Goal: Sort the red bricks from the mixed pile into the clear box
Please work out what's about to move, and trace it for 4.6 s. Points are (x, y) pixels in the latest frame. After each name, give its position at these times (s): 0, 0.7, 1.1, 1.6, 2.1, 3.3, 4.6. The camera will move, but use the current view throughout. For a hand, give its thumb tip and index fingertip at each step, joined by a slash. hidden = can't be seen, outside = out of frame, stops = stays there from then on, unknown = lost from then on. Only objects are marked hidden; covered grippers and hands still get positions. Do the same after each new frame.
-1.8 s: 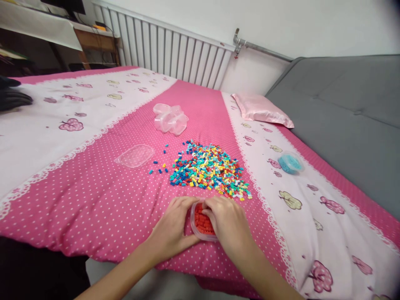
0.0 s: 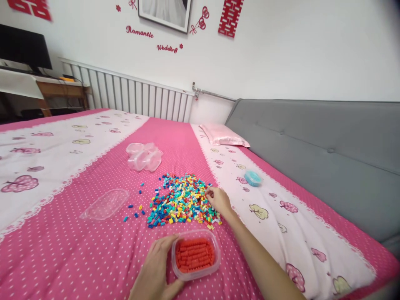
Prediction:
small red brick: hidden hidden (201, 196) (192, 241) hidden hidden hidden
left hand: (180, 269)/(180, 238) (178, 269)/(179, 237) (181, 271)/(181, 239) (187, 273)/(184, 241) (190, 275)/(186, 242) (190, 276)/(185, 242) (192, 277)/(186, 241)
right hand: (203, 195)/(206, 194) (197, 192)/(200, 189) (204, 198)/(201, 198) (197, 243)/(189, 252) (199, 249)/(189, 255) (197, 247)/(190, 255) (194, 246)/(190, 253)

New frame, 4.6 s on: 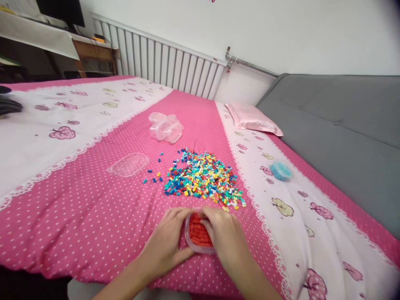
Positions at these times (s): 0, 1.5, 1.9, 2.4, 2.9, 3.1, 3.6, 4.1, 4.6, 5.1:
small red brick: hidden hidden hidden hidden (212, 155) (219, 156) (244, 188) hidden hidden hidden
left hand: (200, 245)/(198, 213) (185, 230)/(189, 206) (184, 231)/(188, 206) unknown
right hand: (205, 219)/(200, 224) (241, 185)/(236, 182) (215, 163)/(217, 157) (204, 153)/(206, 149) (207, 152)/(209, 149) (213, 156)/(214, 155) (246, 191)/(241, 188) (212, 217)/(205, 220) (210, 218)/(205, 224) (212, 219)/(204, 223)

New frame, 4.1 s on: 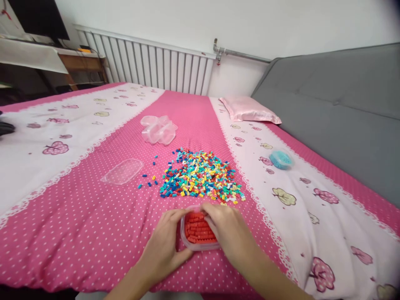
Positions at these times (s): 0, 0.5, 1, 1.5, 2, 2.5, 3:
right hand: (209, 216)/(202, 219) (208, 217)/(203, 223) (209, 218)/(201, 223) (209, 217)/(202, 223) (208, 217)/(201, 221) (212, 217)/(203, 224) (222, 193)/(213, 190)

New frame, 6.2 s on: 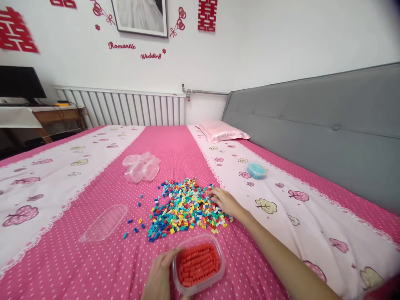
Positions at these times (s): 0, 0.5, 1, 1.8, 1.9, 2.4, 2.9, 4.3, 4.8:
small red brick: hidden hidden hidden hidden hidden (200, 199) (202, 237) hidden hidden
right hand: (211, 198)/(205, 196) (208, 199)/(203, 196) (211, 201)/(207, 199) (199, 203)/(195, 201) (198, 202)/(195, 202) (204, 200)/(198, 198) (206, 237)/(201, 241) (210, 251)/(202, 256) (211, 249)/(203, 255)

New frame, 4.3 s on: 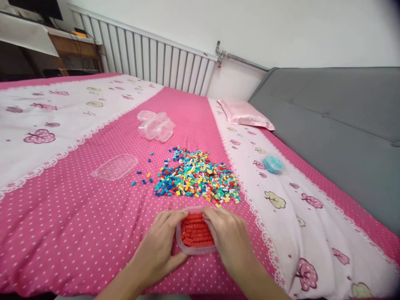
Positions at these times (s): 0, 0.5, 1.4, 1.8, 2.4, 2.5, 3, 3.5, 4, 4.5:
right hand: (210, 218)/(201, 220) (212, 217)/(203, 220) (211, 219)/(204, 221) (211, 220)/(206, 222) (210, 220)/(206, 222) (210, 219)/(207, 221) (206, 180)/(200, 178) (204, 174)/(198, 171) (201, 181)/(195, 173) (201, 180)/(201, 174)

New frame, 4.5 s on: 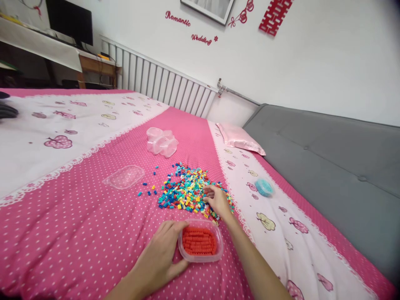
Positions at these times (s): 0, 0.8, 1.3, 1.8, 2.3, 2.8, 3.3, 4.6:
small red brick: (204, 195) (212, 230) hidden hidden hidden hidden hidden hidden
right hand: (202, 196)/(202, 190) (217, 231)/(208, 232) (214, 233)/(209, 238) (216, 230)/(207, 235) stops

